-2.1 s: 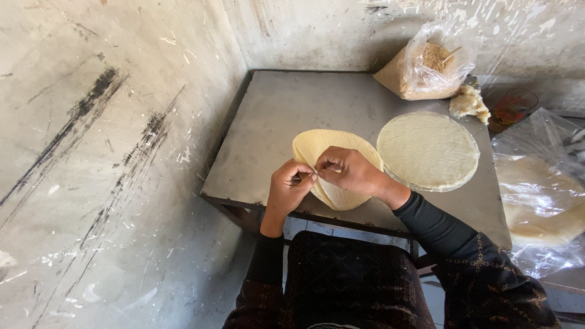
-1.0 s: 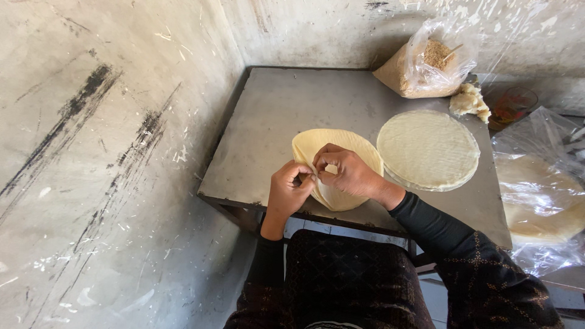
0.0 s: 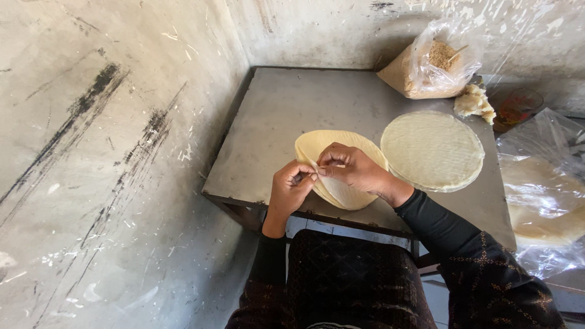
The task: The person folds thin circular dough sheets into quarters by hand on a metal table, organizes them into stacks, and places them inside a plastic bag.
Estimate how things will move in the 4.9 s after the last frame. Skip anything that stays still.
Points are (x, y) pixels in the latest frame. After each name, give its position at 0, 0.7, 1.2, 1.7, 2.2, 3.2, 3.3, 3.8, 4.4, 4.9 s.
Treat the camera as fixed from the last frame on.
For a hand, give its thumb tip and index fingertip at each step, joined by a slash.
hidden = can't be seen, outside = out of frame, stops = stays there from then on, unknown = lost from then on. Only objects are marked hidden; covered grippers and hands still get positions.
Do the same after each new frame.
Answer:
stack of round dough sheets: (339, 164) (341, 166) (338, 166) (344, 161) (335, 164) (347, 193) (348, 188) (353, 189) (331, 195) (320, 157)
thin round dough sheet: hidden (336, 180) (326, 166) (333, 174) (324, 183) (362, 204) (364, 201) (381, 199) (363, 199) (406, 153)
left hand: (315, 176)/(313, 174) (313, 169)/(309, 170) (309, 163)/(295, 155) (317, 170)/(303, 160) (309, 160)/(290, 142) (342, 229)/(334, 223) (337, 217)/(332, 212) (341, 201)/(341, 194) (306, 180)/(311, 176) (279, 154)/(287, 153)
right hand: (320, 171)/(320, 172) (322, 168)/(329, 160) (327, 158)/(334, 150) (317, 164)/(323, 161) (318, 170)/(318, 165) (338, 235)/(347, 220) (347, 219)/(350, 210) (387, 173)/(386, 175) (363, 173)/(357, 166) (457, 112)/(449, 120)

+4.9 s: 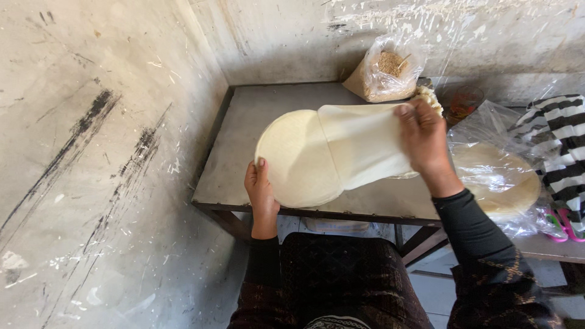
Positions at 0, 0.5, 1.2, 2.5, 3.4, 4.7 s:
stack of round dough sheets: (298, 159) (269, 164) (270, 167) (270, 167) (276, 153) (272, 157)
thin round dough sheet: (364, 144) (418, 108) (366, 153) (395, 143) (376, 143) (376, 143)
left hand: (261, 159)/(268, 158) (235, 163)/(240, 163) (238, 164)/(242, 166) (238, 164)/(242, 167) (259, 168)/(258, 154) (274, 173)/(269, 172)
right hand: (401, 107)/(397, 114) (410, 99)/(415, 99) (374, 118)/(382, 119) (417, 116)/(422, 114) (281, 189)/(278, 171) (283, 178)/(281, 173)

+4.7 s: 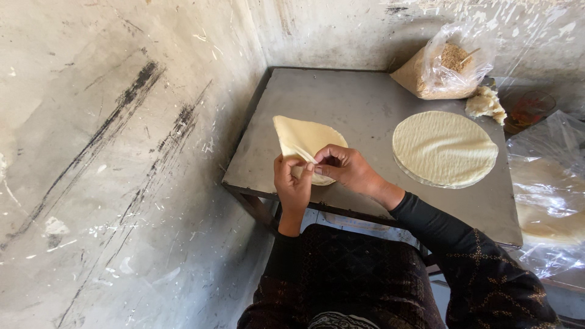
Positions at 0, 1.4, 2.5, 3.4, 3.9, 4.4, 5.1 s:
stack of round dough sheets: (309, 146) (307, 147) (305, 156) (315, 161) (319, 160) (327, 163) (322, 170)
thin round dough sheet: (313, 146) (306, 151) (309, 160) (330, 158) (395, 149) (429, 154) (464, 157)
left hand: (309, 163)/(303, 162) (305, 165)/(292, 163) (289, 157)/(285, 152) (284, 159)/(287, 155) stops
right hand: (317, 169)/(316, 164) (322, 147)/(319, 141) (322, 146)/(322, 145) (352, 111)/(354, 112) (425, 111)/(427, 112) (457, 123)/(461, 122) (479, 117)/(476, 114)

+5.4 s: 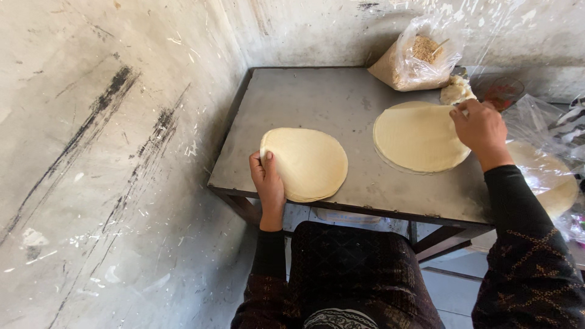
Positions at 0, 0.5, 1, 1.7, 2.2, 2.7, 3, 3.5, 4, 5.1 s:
stack of round dough sheets: (304, 164) (304, 163) (305, 164) (305, 163) (307, 151) (307, 151) (308, 158) (306, 154) (305, 161) (306, 160)
thin round dough sheet: (421, 135) (418, 134) (417, 133) (405, 134) (405, 134) (405, 134) (405, 134) (405, 134) (405, 134) hidden
thin round dough sheet: hidden hidden hidden hidden (304, 149) (303, 150) (304, 154) (393, 104) (482, 121) (419, 135)
left hand: (268, 154)/(270, 153) (268, 154)/(271, 154) (268, 154)/(271, 154) (260, 155)/(273, 147) (280, 165)/(282, 154) (286, 164)/(289, 165) (280, 161)/(284, 165) (266, 152)/(272, 155) stops
right hand: (453, 111)/(461, 104) (418, 113)/(418, 106) (416, 123)/(419, 111) (392, 110)/(391, 106) (289, 180)/(292, 172) (297, 173)/(302, 166) (327, 134)/(329, 136) (419, 68)/(425, 68) (462, 67)/(471, 70) (440, 106)/(449, 101)

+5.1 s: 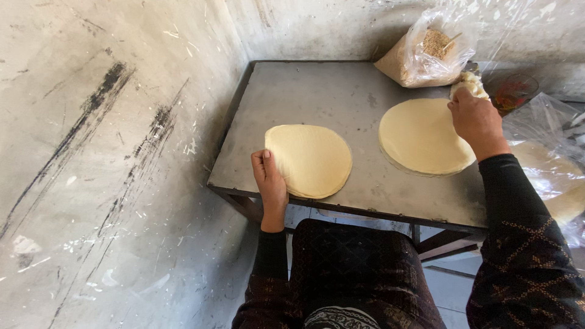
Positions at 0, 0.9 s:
stack of round dough sheets: (308, 161) (308, 146)
left hand: (266, 152)/(274, 155) (296, 169)/(291, 162)
right hand: (449, 104)/(459, 99) (297, 175)/(301, 166)

